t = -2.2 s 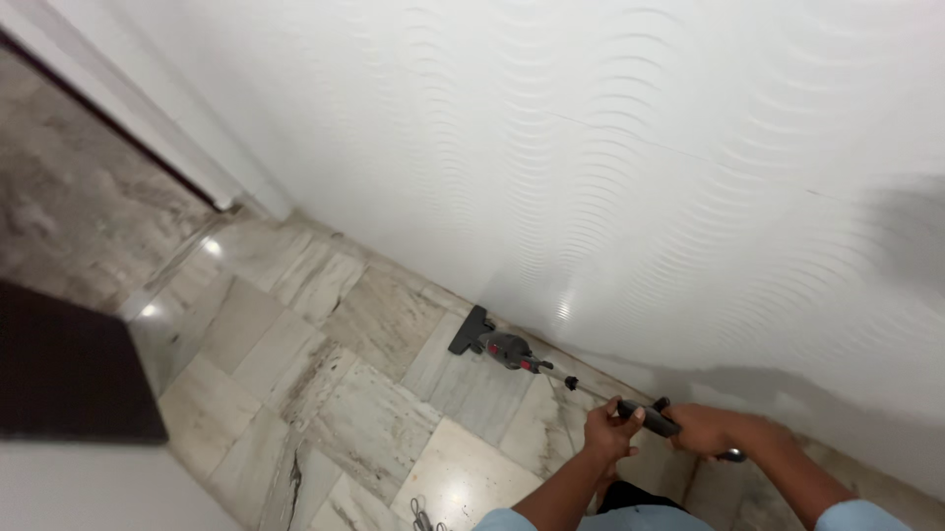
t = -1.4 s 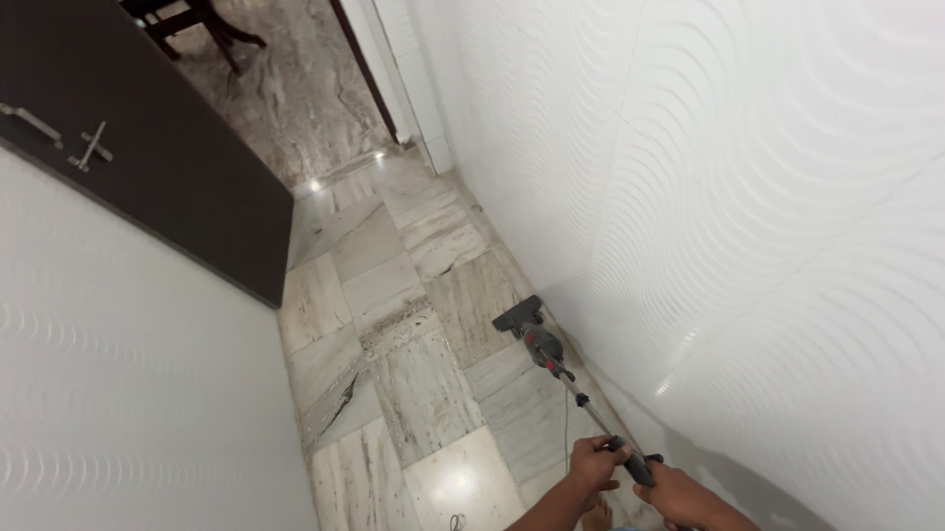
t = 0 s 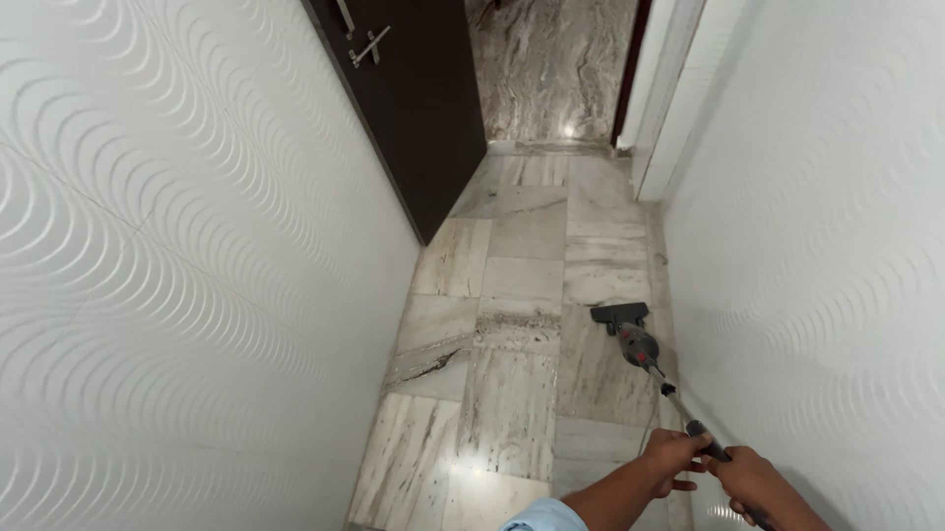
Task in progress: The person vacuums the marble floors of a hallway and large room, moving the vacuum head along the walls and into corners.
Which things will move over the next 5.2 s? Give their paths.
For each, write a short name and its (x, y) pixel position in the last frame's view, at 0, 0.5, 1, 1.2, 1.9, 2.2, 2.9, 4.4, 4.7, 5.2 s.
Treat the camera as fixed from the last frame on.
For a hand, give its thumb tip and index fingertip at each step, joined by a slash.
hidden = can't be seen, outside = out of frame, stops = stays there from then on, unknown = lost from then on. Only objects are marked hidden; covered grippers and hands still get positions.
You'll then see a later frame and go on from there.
gray stick vacuum cleaner: (639, 348) (622, 285) (616, 230) (613, 213) (581, 168) (571, 144) (564, 89) (535, 27) (534, 19) (537, 11)
left hand: (709, 437)/(704, 450) (681, 343)/(682, 356) (673, 274)/(670, 282) (667, 255)/(665, 260) (624, 201)/(619, 209) (612, 173)/(608, 184) (594, 121)/(590, 130) (551, 50)/(546, 62) (547, 42)/(542, 54) (552, 33)/(549, 45)
right hand: (704, 457)/(718, 473) (680, 367)/(687, 380) (665, 310)/(687, 315) (663, 286)/(678, 295) (618, 227)/(624, 232) (612, 193)/(618, 209) (590, 134)/(590, 142) (545, 51)/(534, 54) (541, 39)/(532, 43) (548, 31)/(537, 35)

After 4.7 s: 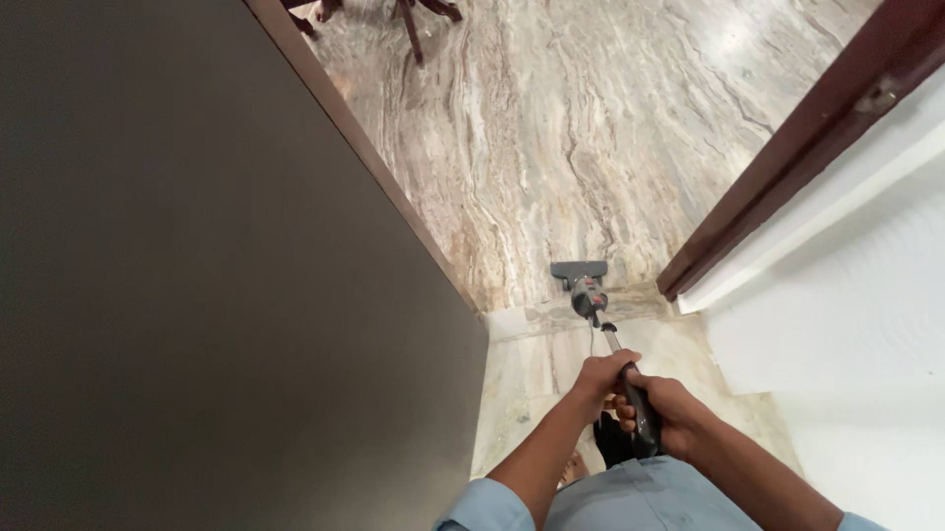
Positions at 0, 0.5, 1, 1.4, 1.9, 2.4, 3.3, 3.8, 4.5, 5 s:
gray stick vacuum cleaner: (589, 301) (583, 266) (593, 215) (593, 175) (578, 131) (576, 85) outside outside outside outside
left hand: (635, 355)/(629, 374) (632, 322)/(631, 342) (633, 269)/(629, 287) (630, 230)/(629, 247) (607, 177)/(603, 194) (604, 127)/(598, 148) (634, 36)/(630, 55) outside/(627, 13) outside outside
right hand: (631, 368)/(618, 389) (633, 337)/(617, 355) (634, 282)/(618, 298) (632, 243)/(620, 256) (605, 189)/(593, 199) (602, 142)/(590, 149) (632, 43)/(620, 49) (632, 3)/(618, 8) outside outside

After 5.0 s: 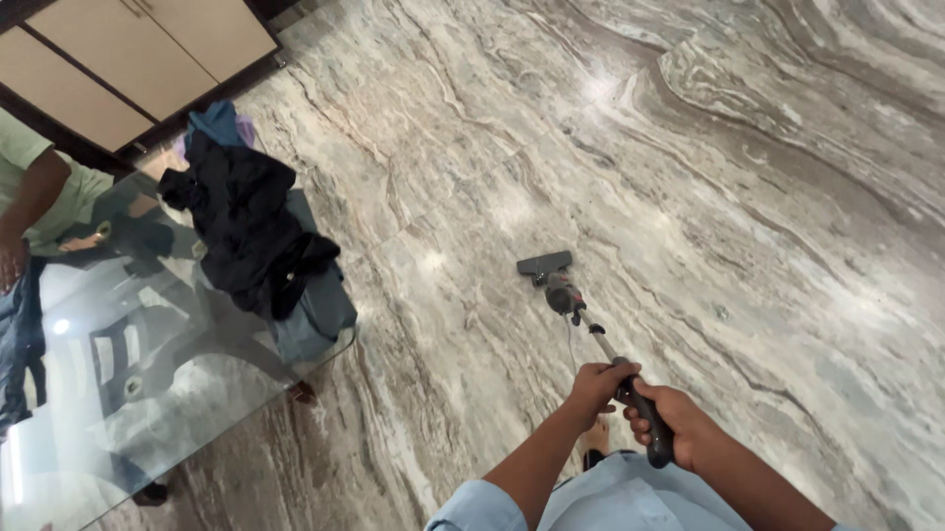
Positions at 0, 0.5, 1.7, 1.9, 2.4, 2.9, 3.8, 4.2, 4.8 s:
gray stick vacuum cleaner: (564, 296) (553, 229) (517, 110) (519, 90) (518, 56) (495, 29) outside outside outside
left hand: (635, 367)/(631, 383) (616, 285)/(613, 304) (571, 144)/(571, 164) (571, 119)/(572, 140) (566, 80)/(568, 99) (542, 53)/(544, 73) outside/(505, 6) outside outside
right hand: (638, 379)/(629, 397) (619, 301)/(609, 316) (577, 160)/(570, 174) (576, 136)/(569, 148) (571, 95)/(563, 107) (547, 67)/(540, 80) outside/(500, 8) outside outside

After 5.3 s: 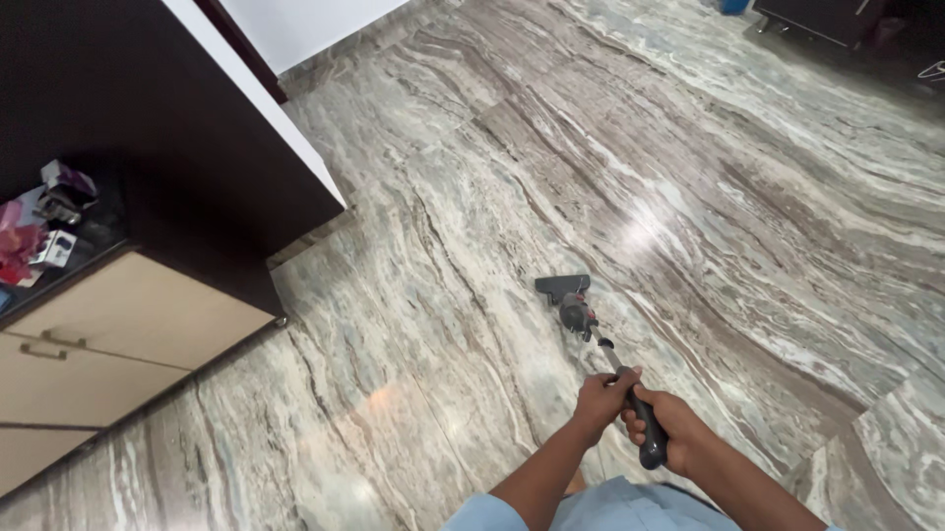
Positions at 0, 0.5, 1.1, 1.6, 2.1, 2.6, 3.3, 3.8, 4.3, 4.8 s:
gray stick vacuum cleaner: (577, 316) (565, 265) (566, 196) (569, 158) (554, 120) (540, 83) (547, 34) (560, 3) outside outside
left hand: (637, 370)/(633, 392) (616, 315)/(614, 334) (617, 239)/(616, 259) (610, 192)/(609, 212) (588, 146)/(586, 166) (568, 107)/(566, 128) (573, 54)/(572, 72) (579, 19)/(574, 34) outside/(578, 15) outside
right hand: (638, 387)/(629, 405) (620, 328)/(611, 343) (620, 253)/(611, 266) (613, 204)/(605, 215) (592, 160)/(583, 168) (571, 117)/(561, 123) (576, 63)/(568, 70) (582, 29)/(573, 31) (584, 10)/(575, 12) outside

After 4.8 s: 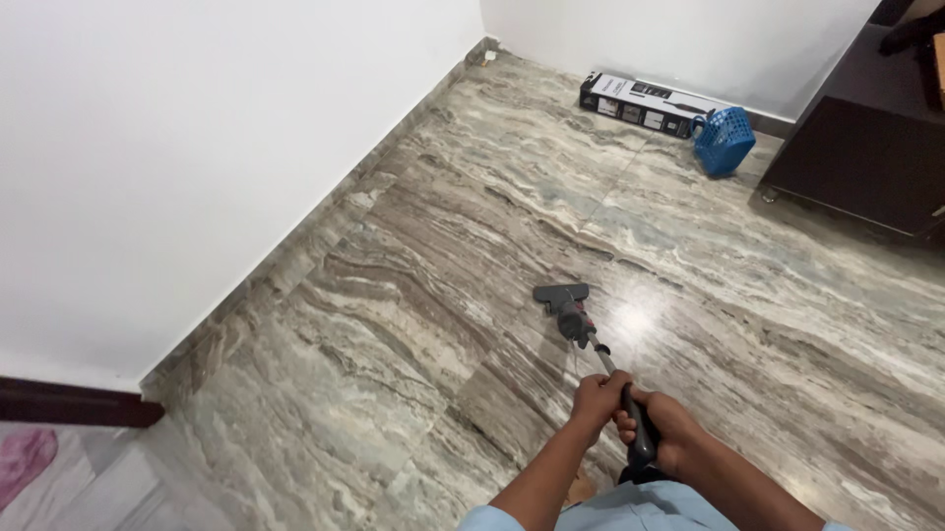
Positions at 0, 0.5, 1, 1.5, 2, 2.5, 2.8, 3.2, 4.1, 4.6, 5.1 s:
gray stick vacuum cleaner: (576, 326) (566, 260) (572, 197) (567, 159) (551, 120) (544, 94) (547, 78) (554, 54) (549, 23) outside outside
left hand: (627, 372)/(623, 393) (614, 308)/(610, 328) (618, 234)/(610, 254) (605, 193)/(602, 209) (586, 150)/(582, 167) (581, 128)/(578, 146) (589, 108)/(585, 127) (596, 74)/(593, 93) (597, 38)/(596, 57) (587, 6)/(591, 25) outside/(575, 2)
right hand: (633, 387)/(623, 405) (620, 321)/(610, 337) (622, 244)/(612, 257) (612, 203)/(599, 209) (589, 159)/(580, 166) (582, 131)/(573, 140) (590, 109)/(581, 119) (599, 83)/(593, 92) (601, 53)/(598, 63) (590, 5)/(587, 16) outside

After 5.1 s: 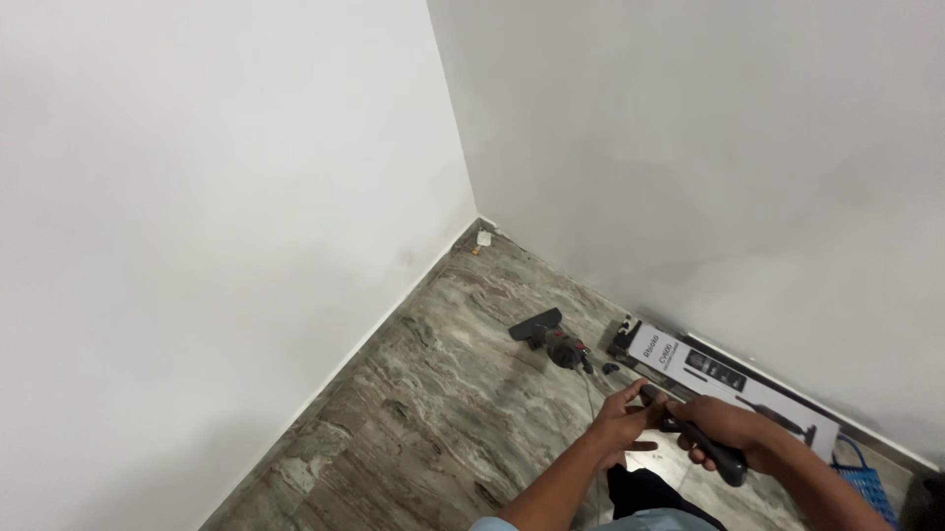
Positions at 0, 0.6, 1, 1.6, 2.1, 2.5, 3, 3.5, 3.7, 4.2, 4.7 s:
gray stick vacuum cleaner: (565, 350) (565, 293) (563, 271) (534, 243) (482, 232) (458, 227) (446, 208) (441, 203) (436, 206) (429, 229) (427, 255)
left hand: (667, 399)/(642, 382) (660, 318)/(639, 312) (655, 275)/(643, 276) (609, 217)/(610, 222) (560, 192)/(539, 203) (538, 176)/(520, 195) (501, 143)/(502, 162) (495, 139)/(484, 165) (488, 139)/(489, 160) (484, 154)/(476, 182) (485, 157)/(490, 174)
right hand: (675, 401)/(676, 432) (669, 314)/(678, 343) (655, 275)/(683, 294) (610, 215)/(640, 213) (556, 188)/(586, 176) (542, 173)/(559, 166) (507, 139)/(521, 123) (503, 135)/(513, 123) (498, 138)/(507, 126) (500, 146)/(506, 147) (503, 154)/(502, 159)

